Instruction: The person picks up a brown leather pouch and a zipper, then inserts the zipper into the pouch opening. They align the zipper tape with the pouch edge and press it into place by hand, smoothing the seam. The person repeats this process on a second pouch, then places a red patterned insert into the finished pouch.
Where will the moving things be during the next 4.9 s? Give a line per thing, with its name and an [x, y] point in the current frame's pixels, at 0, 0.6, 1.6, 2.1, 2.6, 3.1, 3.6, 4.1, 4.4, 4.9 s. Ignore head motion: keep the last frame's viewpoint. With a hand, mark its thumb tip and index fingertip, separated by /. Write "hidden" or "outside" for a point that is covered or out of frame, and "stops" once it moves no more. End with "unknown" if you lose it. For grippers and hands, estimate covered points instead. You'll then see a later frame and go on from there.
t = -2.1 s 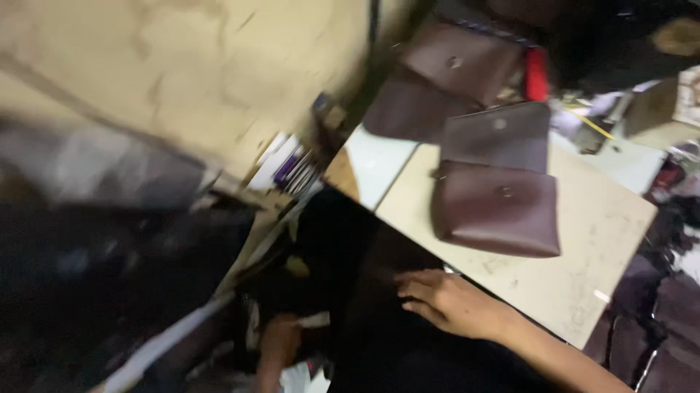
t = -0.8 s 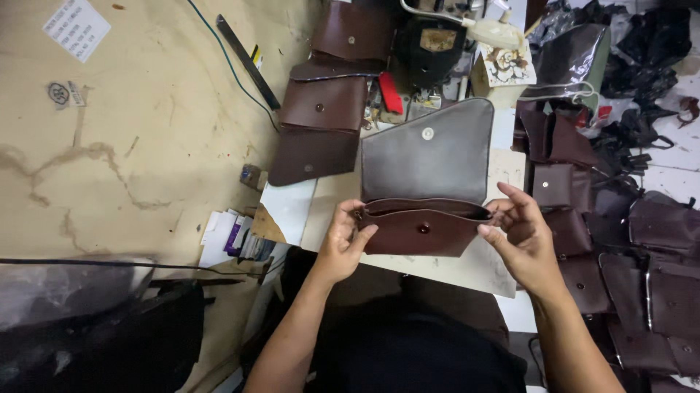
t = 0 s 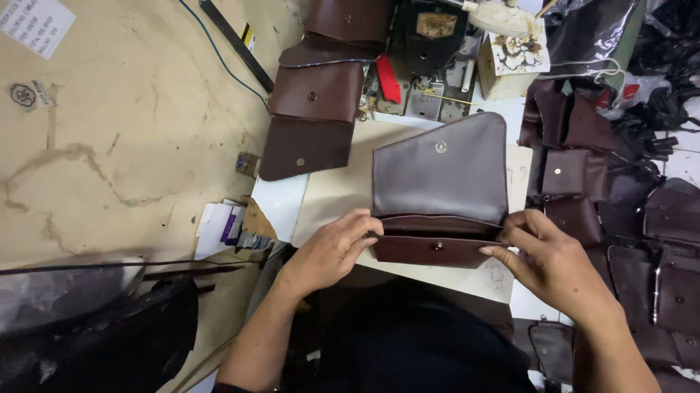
brown leather pouch with flap: [440, 222] [425, 227] stops
dark zipper tape half: hidden hidden hidden hidden outside [353, 190] [385, 210] [424, 219] [446, 199] [491, 195]
dark zipper tape half: hidden hidden hidden hidden outside [355, 189] [381, 205] [410, 212] [427, 193] [479, 197]
left hand: [371, 241]/[378, 236] [368, 216]/[383, 201] [348, 187]/[349, 186] [345, 187]/[346, 187] [346, 189]/[346, 190] [333, 156]/[333, 158] [388, 199]/[390, 189] [411, 166]/[416, 160] [440, 169]/[441, 167] [499, 159]/[485, 169]
right hand: [490, 256]/[500, 247] [467, 228]/[479, 227] outside outside outside [398, 253]/[391, 246] [418, 186]/[417, 152] [427, 167]/[423, 168] [449, 163]/[444, 172] [508, 152]/[504, 162]

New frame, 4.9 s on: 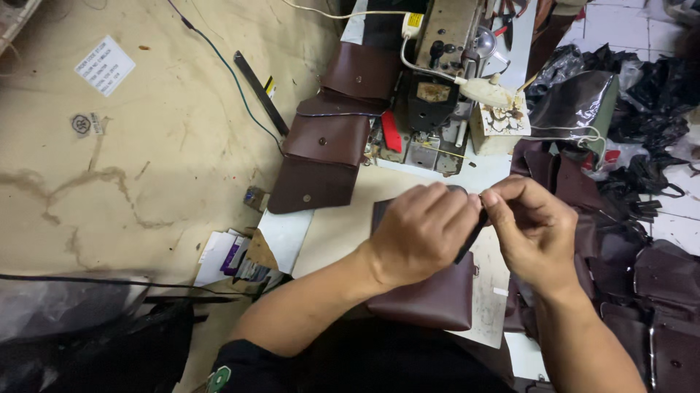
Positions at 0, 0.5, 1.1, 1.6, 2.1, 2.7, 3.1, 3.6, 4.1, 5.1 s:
brown leather pouch with flap: [424, 279] [424, 279] [424, 279] [424, 279] [424, 279] [424, 265] [446, 239] [447, 250] [444, 242] [454, 256]
dark zipper tape half: [474, 231] [563, 211] [633, 237] [452, 152] [446, 207] [475, 235] [457, 255] [453, 272] [459, 279] [497, 256]
dark zipper tape half: [467, 236] [428, 174] [420, 173] [387, 189] [427, 145] stops
left hand: [478, 200]/[468, 208] [371, 157]/[373, 154] [371, 147]/[373, 149] [362, 166]/[373, 169] [381, 197]/[389, 188] [384, 251]/[382, 244] [402, 255]/[410, 253] [397, 270]/[412, 252] [398, 263]/[406, 263] [426, 272]/[423, 263]
right hand: [488, 197]/[485, 205] [639, 226]/[632, 230] [698, 249]/[671, 244] [494, 136]/[471, 143] [437, 208]/[438, 214] [467, 240]/[456, 232] [470, 259]/[463, 263] [464, 285]/[460, 286] [460, 291]/[468, 296] [507, 275]/[496, 246]

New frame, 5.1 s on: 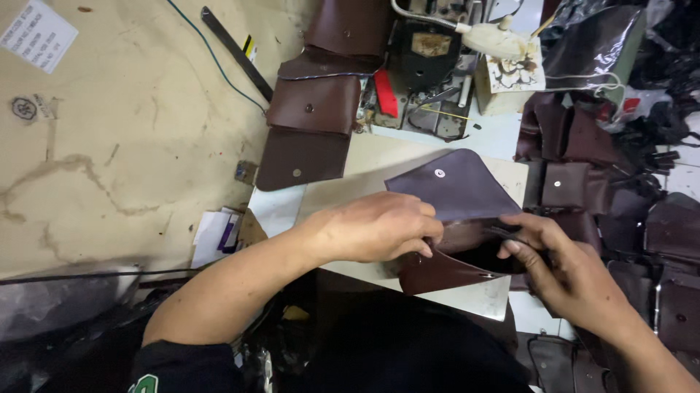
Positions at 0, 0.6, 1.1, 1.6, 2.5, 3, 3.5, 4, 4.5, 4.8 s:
brown leather pouch with flap: [457, 231] [455, 228] [462, 231] [462, 237] [467, 241] [464, 241] [461, 242] stops
dark zipper tape half: [505, 234] [467, 237] [472, 234] [476, 235] [474, 243] [472, 242] [471, 239] [470, 242] [473, 240] [475, 239]
left hand: [426, 255]/[423, 246] [427, 255]/[427, 245] [438, 253]/[438, 239] [453, 251]/[443, 241] [455, 255]/[445, 238] [452, 250]/[449, 239] [450, 250]/[445, 243] [445, 255]/[445, 246] [448, 252]/[447, 241] [444, 252]/[451, 247]
right hand: [515, 254]/[504, 223] [474, 245]/[459, 248] [478, 237]/[476, 258] [484, 237]/[479, 255] [481, 247]/[478, 263] [480, 247]/[481, 264] [480, 246]/[474, 257] [480, 245]/[476, 259] [483, 243]/[482, 257] [486, 242]/[485, 257]

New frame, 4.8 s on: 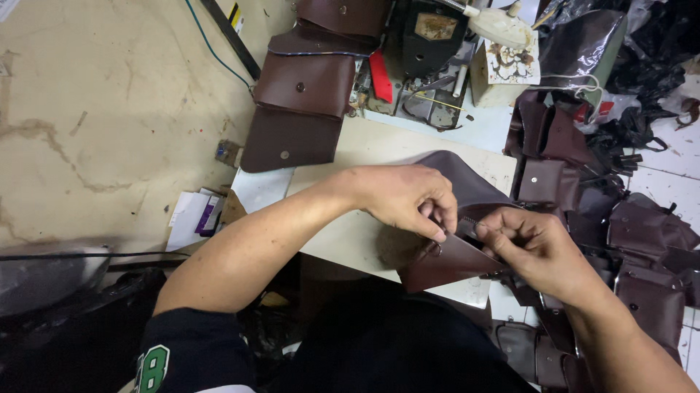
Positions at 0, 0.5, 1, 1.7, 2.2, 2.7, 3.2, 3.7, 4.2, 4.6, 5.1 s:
brown leather pouch with flap: [459, 236] [461, 236] [462, 236] [459, 236] [459, 236] [459, 238] [460, 240] [461, 239] [456, 234] [451, 226] [424, 212]
dark zipper tape half: [471, 228] [472, 230] [470, 230] [468, 232] [467, 232] [467, 234] [467, 236] [468, 237] [468, 232] [466, 224] [431, 192]
left hand: [441, 241]/[447, 236] [448, 240]/[450, 233] [451, 242]/[454, 223] [450, 242]/[454, 231] [448, 244]/[449, 231] [448, 245]/[453, 233] [450, 247]/[453, 235] [449, 245]/[456, 236] [443, 236]/[443, 228] [431, 222]/[433, 216] [393, 200]/[400, 195]
right hand: [482, 231]/[478, 246] [481, 233]/[481, 249] [483, 238]/[475, 244] [480, 241]/[470, 247] [477, 241]/[468, 247] [477, 242]/[469, 252] [477, 244]/[471, 255] [474, 244]/[471, 259] [475, 241]/[471, 251] [472, 236]/[463, 239] [433, 200]/[430, 203]

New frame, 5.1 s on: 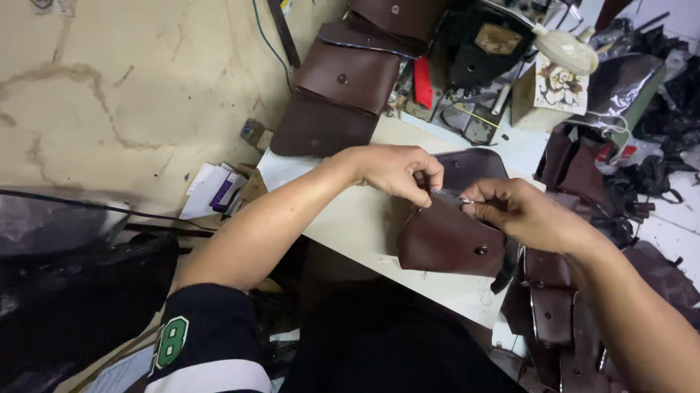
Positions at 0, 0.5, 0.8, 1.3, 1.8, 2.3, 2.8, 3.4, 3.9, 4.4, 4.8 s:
brown leather pouch with flap: [454, 221] [445, 220] [441, 220] [440, 221] [439, 221] [445, 219] [445, 217] [447, 217] [454, 213] stops
dark zipper tape half: [464, 202] [450, 204] [444, 203] [443, 203] [443, 204] [451, 200] [451, 195] [455, 195] [461, 190] [457, 193] [453, 190]
left hand: [424, 204]/[432, 200] [419, 210]/[424, 202] [417, 209]/[421, 205] [418, 212]/[428, 203] [418, 211]/[420, 209] [420, 207]/[420, 204] [426, 206]/[423, 200] [427, 205]/[425, 202] [426, 202]/[420, 197] [429, 202]/[425, 199] [430, 201]/[426, 198]
right hand: [465, 210]/[460, 213] [452, 214]/[448, 220] [449, 213]/[440, 217] [447, 213]/[438, 218] [447, 214]/[441, 219] [458, 208]/[456, 215] [459, 204]/[455, 213] [468, 208]/[455, 207] [478, 197]/[469, 195] [468, 202]/[450, 195] [464, 198]/[455, 204]

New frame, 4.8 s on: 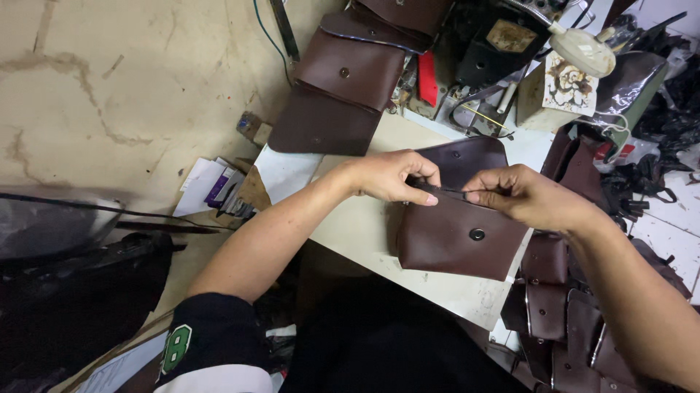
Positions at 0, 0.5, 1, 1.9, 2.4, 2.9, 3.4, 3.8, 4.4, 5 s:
dark zipper tape half: [458, 192] [455, 195] [455, 195] [456, 193] [460, 194] [465, 193] [465, 193] [468, 194] [474, 199] [475, 197]
left hand: [434, 204]/[430, 200] [443, 203]/[442, 199] [445, 203]/[445, 200] [444, 201]/[445, 195] [445, 200]/[445, 198] [452, 202]/[447, 197] [455, 202]/[449, 201] [452, 203]/[451, 198] [456, 205]/[456, 201] [458, 204]/[461, 198]
right hand: [470, 201]/[460, 207] [470, 202]/[455, 204] [468, 203]/[454, 205] [468, 201]/[458, 207] [475, 204]/[463, 208] [480, 204]/[464, 204] [478, 203]/[466, 205] [477, 196]/[475, 211] [486, 200]/[486, 215] [484, 198]/[489, 213]

